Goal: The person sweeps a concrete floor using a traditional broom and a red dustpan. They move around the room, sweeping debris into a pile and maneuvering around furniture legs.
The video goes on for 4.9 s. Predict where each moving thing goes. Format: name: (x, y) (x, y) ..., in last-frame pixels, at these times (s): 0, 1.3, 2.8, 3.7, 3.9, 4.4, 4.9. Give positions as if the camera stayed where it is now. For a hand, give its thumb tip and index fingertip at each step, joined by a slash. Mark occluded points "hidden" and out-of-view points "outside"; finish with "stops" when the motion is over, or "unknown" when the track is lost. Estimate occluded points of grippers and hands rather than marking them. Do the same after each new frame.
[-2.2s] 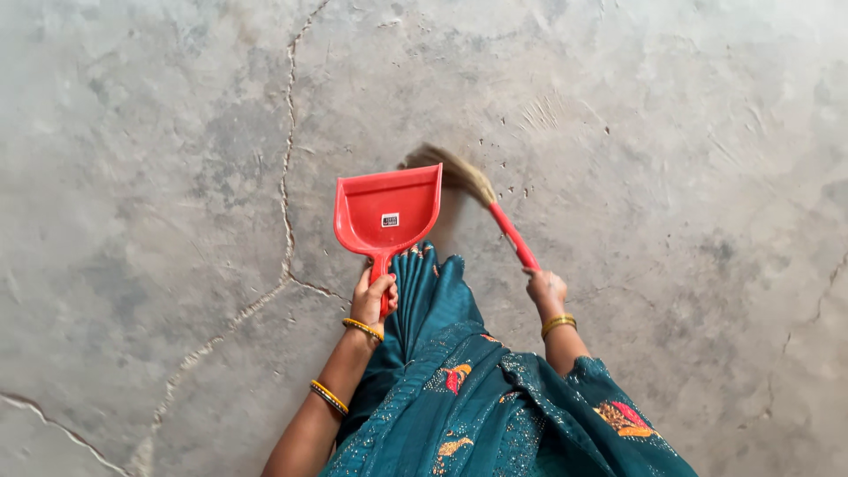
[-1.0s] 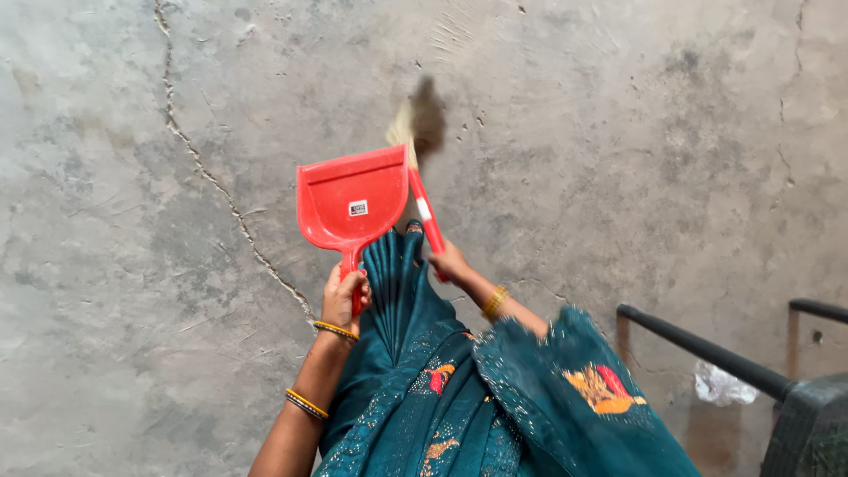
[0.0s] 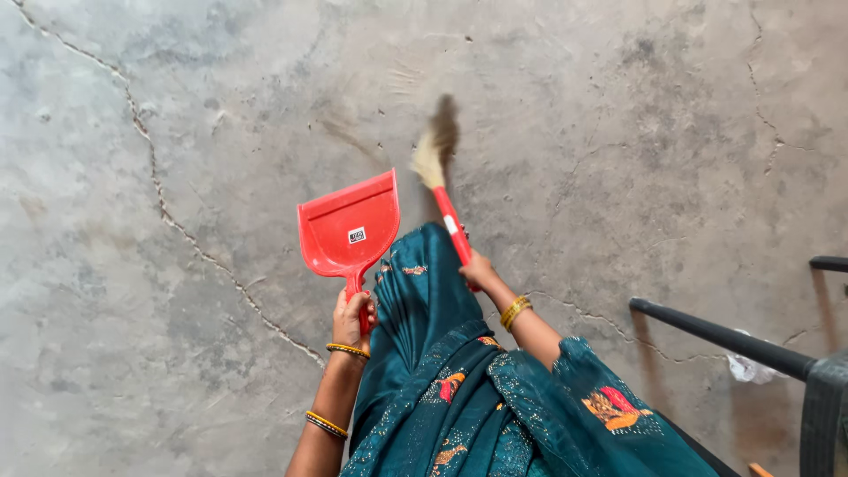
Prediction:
red plastic dustpan: (351, 233) (450, 113) outside outside outside outside outside
grass broom with red handle: (440, 193) (523, 111) (526, 18) (779, 21) (732, 1) outside outside
left hand: (365, 293)/(361, 283) (451, 177)/(447, 168) outside outside outside outside outside
right hand: (459, 267)/(463, 249) (535, 173)/(538, 171) (540, 56)/(544, 56) (735, 56)/(730, 66) (709, 43)/(705, 52) outside outside

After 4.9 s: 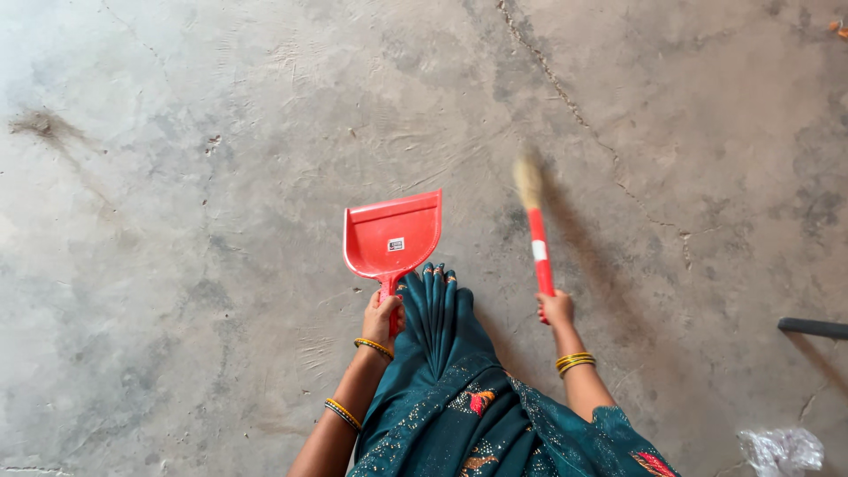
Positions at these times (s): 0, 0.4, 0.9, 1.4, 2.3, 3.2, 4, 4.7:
red plastic dustpan: (394, 242) (358, 194) (292, 194) (248, 206) (281, 263) (439, 300) (393, 361) (347, 380)
grass broom with red handle: (535, 221) (527, 200) (337, 152) (361, 136) (261, 164) (410, 345) (255, 257) (350, 309)
left hand: (398, 298)/(396, 290) (366, 247)/(365, 241) (320, 241)/(317, 238) (298, 232)/(295, 233) (338, 245)/(333, 249) (474, 258)/(466, 266) (428, 313)/(423, 318) (383, 331)/(379, 336)
right hand: (534, 288)/(536, 291) (517, 245)/(522, 248) (388, 197)/(390, 192) (394, 177)/(401, 170) (313, 161)/(317, 158) (416, 226)/(408, 248) (314, 236)/(305, 246) (356, 253)/(362, 265)

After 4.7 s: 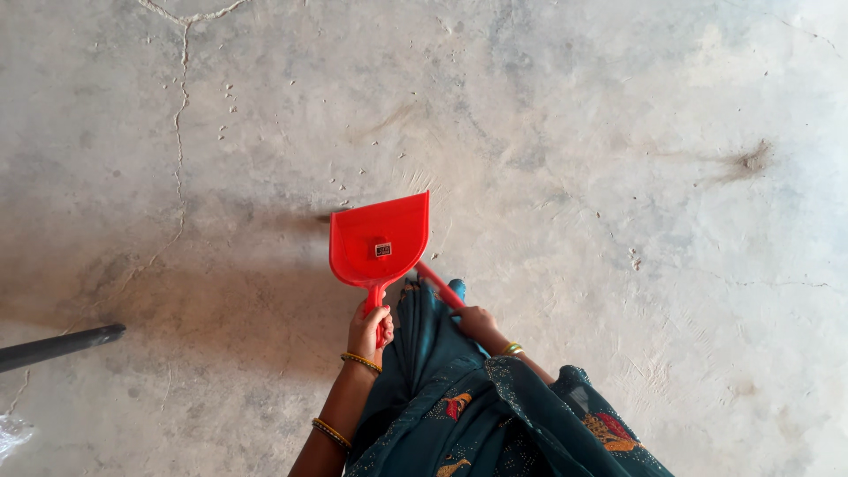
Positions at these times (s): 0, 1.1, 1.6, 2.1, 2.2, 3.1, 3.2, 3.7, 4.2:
red plastic dustpan: (379, 246) (343, 153) (349, 130) (346, 129) (345, 133) (349, 99) (357, 92) (373, 70) (395, 61)
grass broom with red handle: (425, 272) (381, 209) (445, 157) (493, 118) (454, 110) (481, 103) (514, 97) (463, 65) (463, 117)
left hand: (385, 307)/(385, 296) (343, 213)/(344, 205) (341, 182)/(344, 176) (340, 182)/(343, 176) (339, 185)/(341, 179) (359, 147)/(359, 145) (365, 142)/(364, 140) (382, 123)/(381, 120) (402, 112)/(400, 110)
right hand: (460, 318)/(447, 311) (394, 234)/(387, 229) (460, 224)/(451, 217) (465, 197)/(465, 189) (447, 201)/(445, 193) (490, 157)/(488, 153) (508, 143)/(510, 142) (479, 148)/(474, 142) (506, 173)/(494, 171)

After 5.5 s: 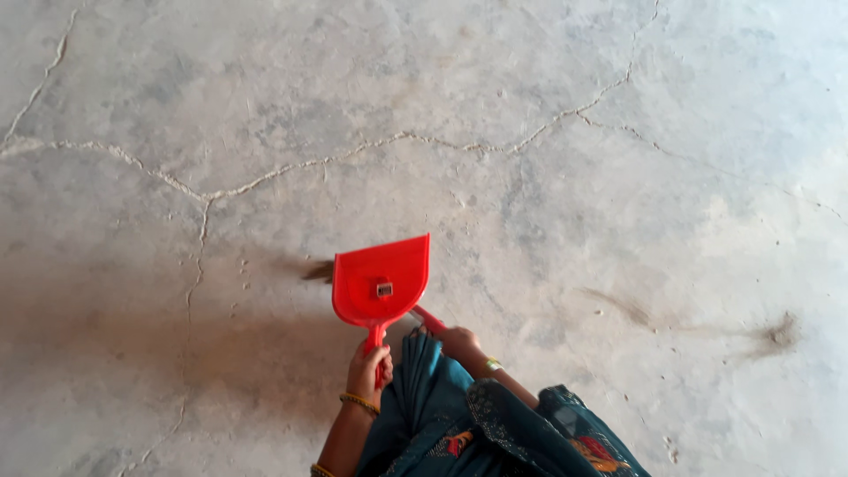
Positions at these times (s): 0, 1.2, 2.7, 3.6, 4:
red plastic dustpan: (382, 286) (371, 184) (353, 52) (347, 29) (351, 10)
grass broom with red handle: (421, 313) (420, 211) (393, 116) (520, 62) (381, 20)
left hand: (386, 346)/(384, 334) (381, 234)/(379, 229) (354, 91)/(354, 91) (341, 64)/(344, 66) (347, 45)/(349, 48)
right hand: (442, 342)/(436, 338) (435, 227)/(424, 231) (400, 126)/(393, 131) (482, 101)/(486, 99) (412, 83)/(406, 84)

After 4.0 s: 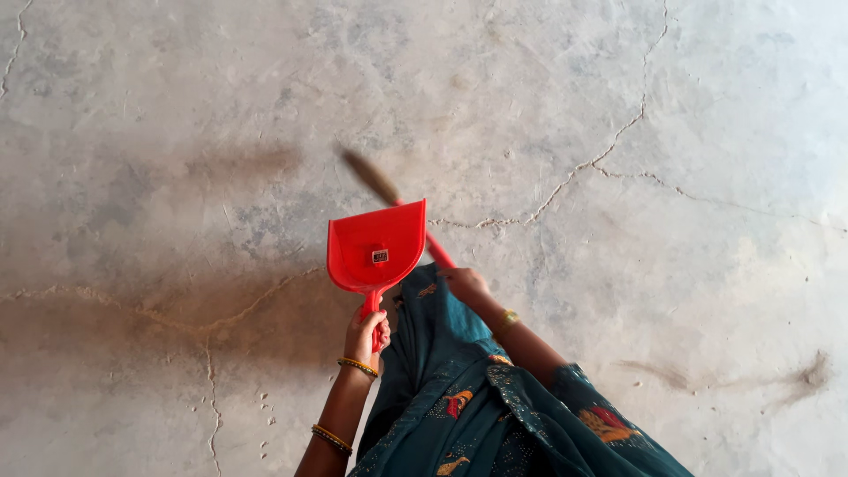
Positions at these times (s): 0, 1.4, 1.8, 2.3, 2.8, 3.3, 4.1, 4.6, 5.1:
red plastic dustpan: (376, 253) (378, 152) (358, 155) (343, 134) (331, 97) (335, 96) (352, 81) (380, 31) outside
grass broom with red handle: (396, 200) (447, 126) (412, 178) (518, 148) (467, 89) (379, 152) (521, 75) (421, 97) (567, 77)
left hand: (383, 312)/(382, 302) (387, 207)/(383, 200) (373, 208)/(371, 204) (352, 188)/(352, 186) (333, 150)/(334, 146) (333, 147)/(334, 144) (345, 129)/(346, 128) (373, 74)/(373, 78) (419, 33)/(418, 37)
right hand: (447, 278)/(439, 273) (470, 211)/(464, 202) (427, 198)/(416, 196) (509, 191)/(511, 191) (457, 168)/(456, 162) (428, 196)/(417, 194) (484, 138)/(489, 133) (434, 110)/(424, 113) (551, 120)/(552, 123)

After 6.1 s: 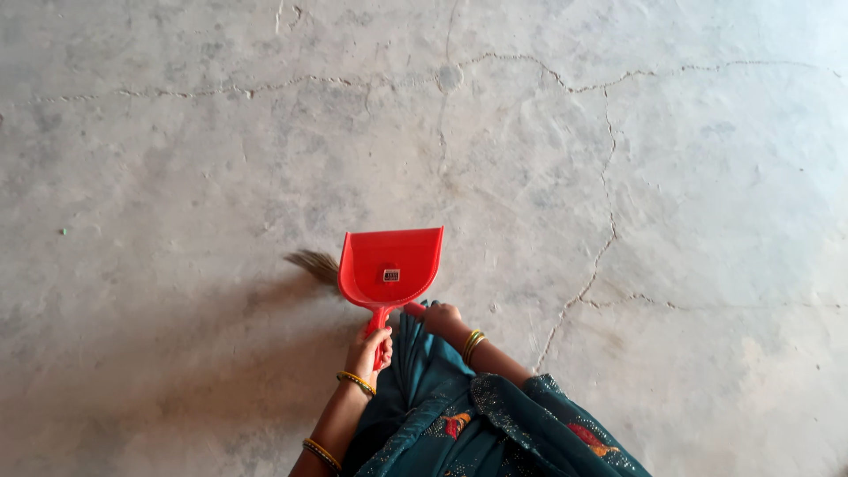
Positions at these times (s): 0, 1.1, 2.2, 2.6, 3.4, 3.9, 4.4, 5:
red plastic dustpan: (390, 273) (405, 208) (444, 124) (470, 115) (509, 93) (563, 75) (607, 97) (621, 131)
grass broom with red handle: (412, 309) (489, 178) (568, 154) (509, 140) (621, 141) (556, 161) (657, 218) (610, 269)
left hand: (388, 329)/(387, 321) (396, 258)/(398, 252) (438, 170)/(438, 168) (463, 158)/(462, 156) (493, 133)/(492, 134) (529, 103)/(526, 106) (564, 105)/(564, 108) (576, 125)/(574, 129)
right hand: (429, 322)/(420, 320) (486, 254)/(485, 244) (546, 193)/(549, 189) (517, 195)/(512, 191) (589, 183)/(590, 183) (552, 211)/(548, 206) (589, 250)/(594, 248) (555, 295)/(558, 291)

